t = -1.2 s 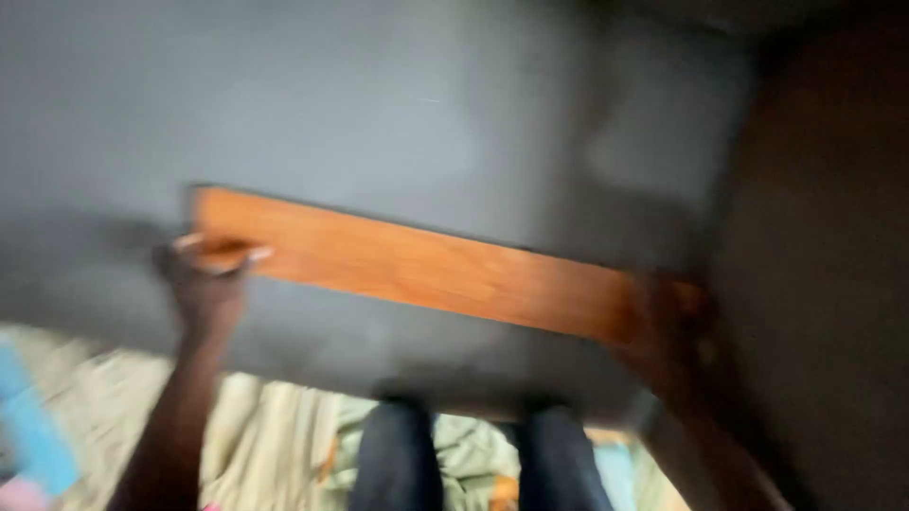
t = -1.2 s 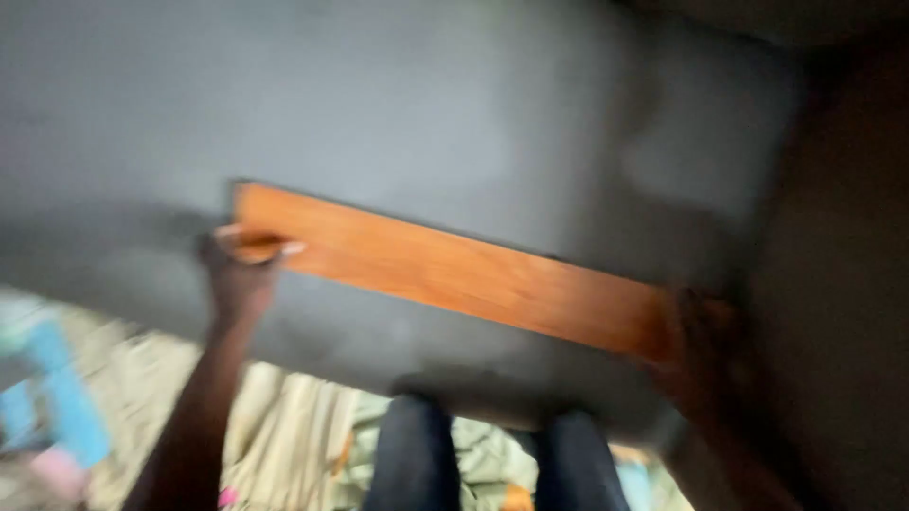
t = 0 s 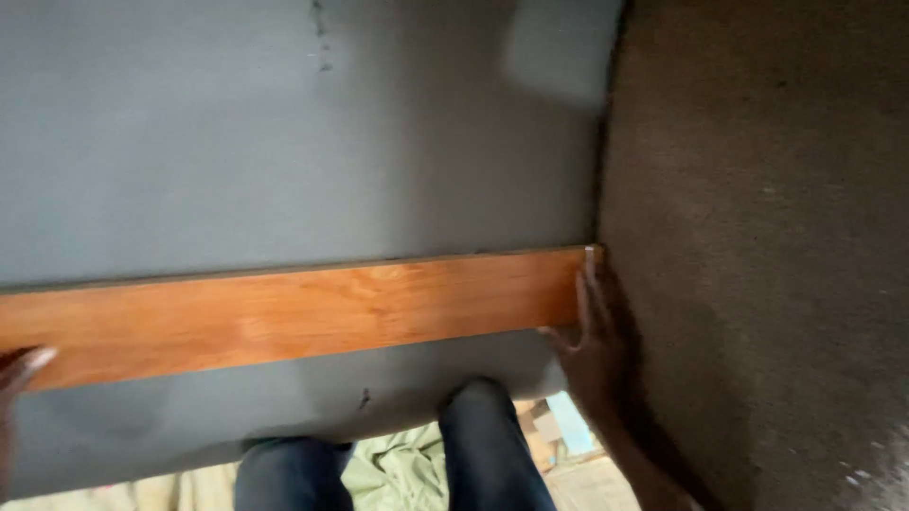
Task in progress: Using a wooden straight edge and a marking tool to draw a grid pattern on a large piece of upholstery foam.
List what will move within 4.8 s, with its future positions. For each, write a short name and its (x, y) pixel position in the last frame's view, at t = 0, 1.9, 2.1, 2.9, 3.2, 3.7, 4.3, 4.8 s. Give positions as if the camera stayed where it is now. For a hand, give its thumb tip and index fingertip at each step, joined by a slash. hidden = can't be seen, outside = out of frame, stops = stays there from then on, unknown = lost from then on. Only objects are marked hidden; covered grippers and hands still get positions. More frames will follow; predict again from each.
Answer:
orange-brown wooden straight edge: (291, 314) (362, 305) (353, 306) (326, 308) (290, 312) (321, 310) (230, 360) (179, 384)
thin metal marking needle: (591, 258) hidden hidden (572, 219) (583, 231) (572, 216) hidden hidden
left hand: (43, 348)/(43, 349) (64, 354)/outside (54, 353)/outside (76, 355)/outside (132, 366)/outside (184, 335)/outside (181, 333)/outside (170, 345)/outside

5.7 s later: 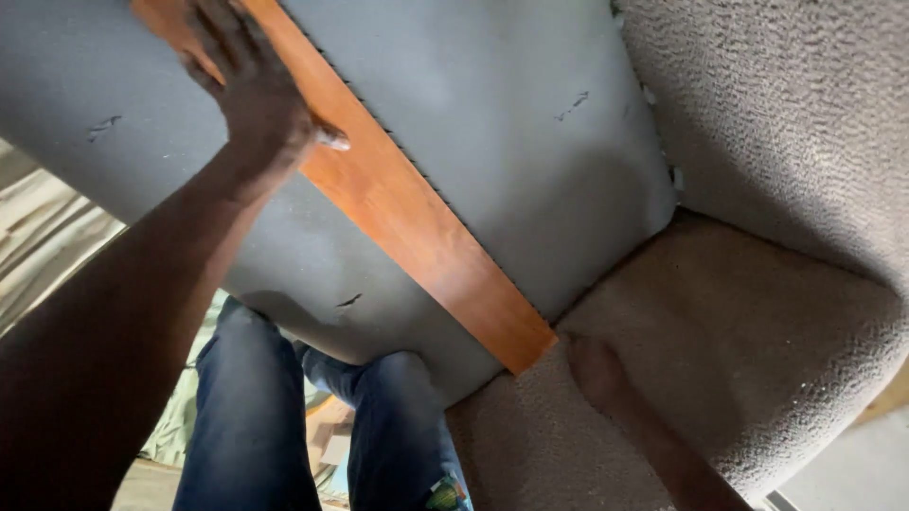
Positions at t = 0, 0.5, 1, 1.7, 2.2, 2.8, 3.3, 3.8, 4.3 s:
orange-brown wooden straight edge: (376, 185) (379, 193) (366, 177) (210, 107) outside outside outside outside outside
thin metal marking needle: hidden hidden (522, 237) hidden hidden hidden outside outside outside
left hand: (346, 146)/(234, 6) (356, 143)/(232, 1) (350, 148)/outside outside outside unknown
right hand: (575, 343)/(573, 363) (537, 316)/(541, 312) (485, 287)/(508, 249) (301, 282)/(370, 219) outside outside outside (165, 25)/outside (177, 26)/outside

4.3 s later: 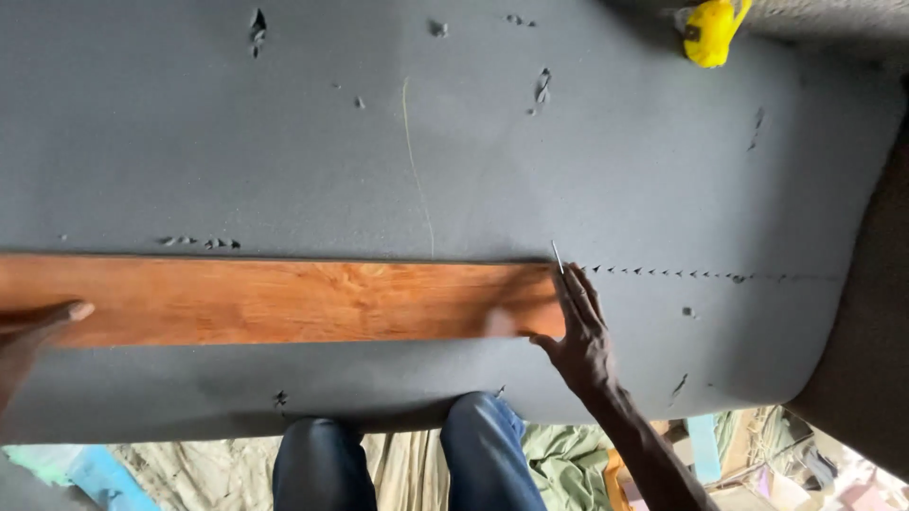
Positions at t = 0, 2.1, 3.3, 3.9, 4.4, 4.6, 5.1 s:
orange-brown wooden straight edge: (263, 301) (280, 292) (250, 296) (173, 322) (220, 317) (250, 297) (253, 306)
thin metal marking needle: (557, 257) (571, 264) hidden hidden hidden hidden (578, 281)
left hand: (98, 297)/(83, 287) (100, 286)/(58, 274) (154, 289)/outside (134, 298)/outside (154, 296)/outside (166, 287)/outside (134, 310)/outside

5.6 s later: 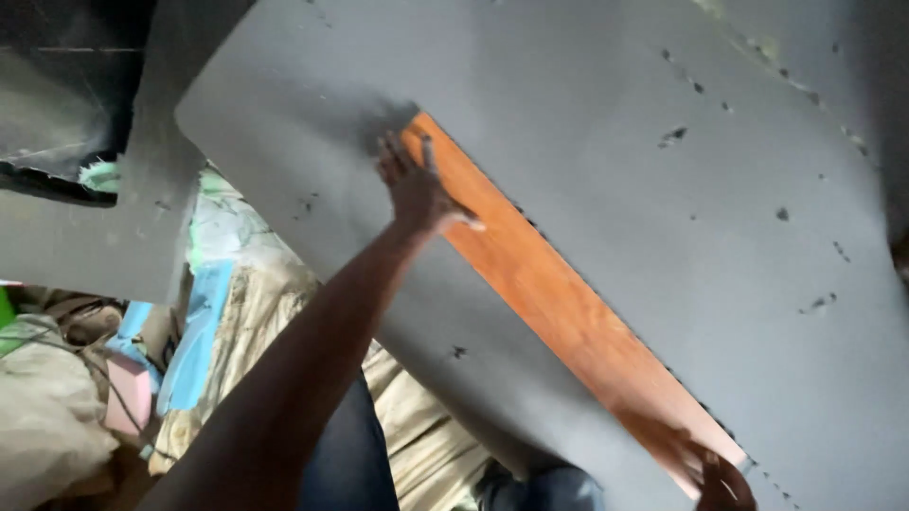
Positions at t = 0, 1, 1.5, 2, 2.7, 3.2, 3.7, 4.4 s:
orange-brown wooden straight edge: (554, 301) (364, 147) (373, 122) (375, 127) (387, 150) (372, 129) (391, 148) (357, 113)
thin metal marking needle: (698, 418) (564, 308) (574, 297) (581, 289) (581, 316) (583, 307) (583, 306) hidden
left hand: (476, 228)/(422, 140) (276, 42)/outside (289, 38)/outside (286, 49)/outside (292, 28)/outside (285, 49)/outside (348, 106)/outside (358, 107)/outside
right hand: (659, 377)/(667, 374) (505, 298)/(536, 310) (505, 284)/(552, 301) (511, 277)/(560, 299) (512, 310)/(558, 332) (511, 296)/(554, 315) (512, 300)/(559, 320) (452, 169)/(469, 171)

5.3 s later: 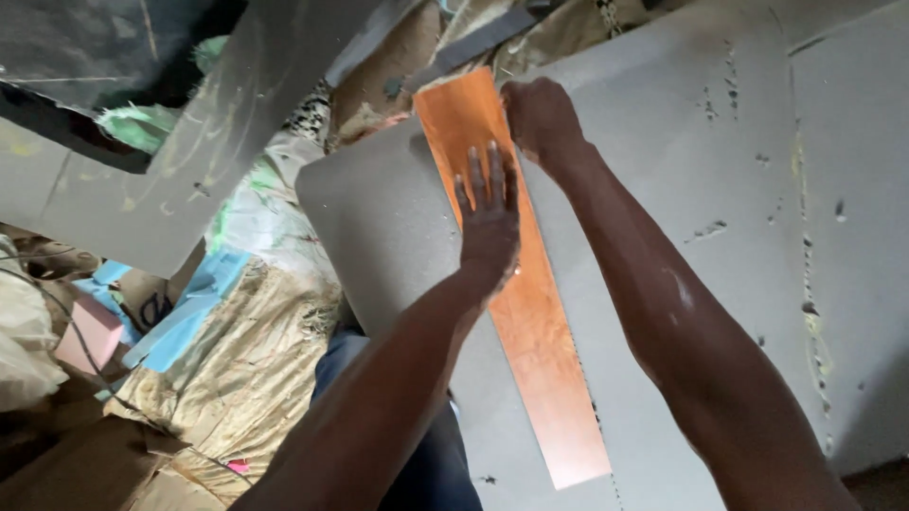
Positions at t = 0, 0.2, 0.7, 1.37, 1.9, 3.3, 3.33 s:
orange-brown wooden straight edge: (518, 281) (516, 283) (514, 279) (527, 296) (532, 308) (533, 330) (534, 329)
left hand: (501, 227)/(511, 164) (504, 231)/(514, 167) (521, 276)/(513, 166) (530, 287)/(527, 180) (525, 290)/(522, 188) (529, 297)/(527, 198) (528, 296)/(526, 197)
right hand: (508, 107)/(508, 106) (546, 212)/(547, 206) (621, 478)/(613, 457) (570, 462)/(596, 481) (551, 451)/(595, 478) (544, 449)/(596, 482) (544, 448)/(595, 481)

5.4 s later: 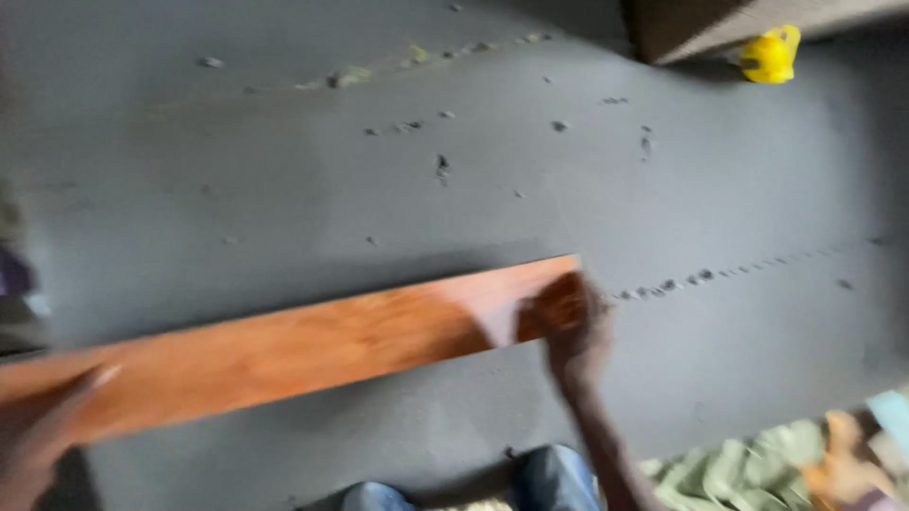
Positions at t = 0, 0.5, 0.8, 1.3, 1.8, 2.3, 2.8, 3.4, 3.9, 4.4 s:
orange-brown wooden straight edge: (291, 351) (462, 176) (476, 166) (458, 167) (450, 169) (458, 164) (473, 153) (466, 149) (450, 152) (452, 162)
thin metal marking needle: hidden hidden hidden (681, 102) (671, 95) (671, 96) (672, 85) stops
left hand: (100, 343)/(5, 354) (298, 201)/(178, 218) (355, 165)/(244, 144) (334, 197)/(228, 186) (333, 194)/(224, 185) (333, 195)/(227, 183) (340, 185)/(242, 168) (329, 176)/(236, 158) (329, 168)/(234, 152) (338, 191)/(229, 178)
right hand: (523, 303)/(555, 298) (644, 145)/(671, 144) (628, 146)/(676, 112) (607, 171)/(669, 112) (596, 167)/(668, 109) (602, 170)/(669, 103) (605, 164)/(663, 98) (603, 163)/(662, 101) (613, 175)/(659, 102) (604, 160)/(666, 102)

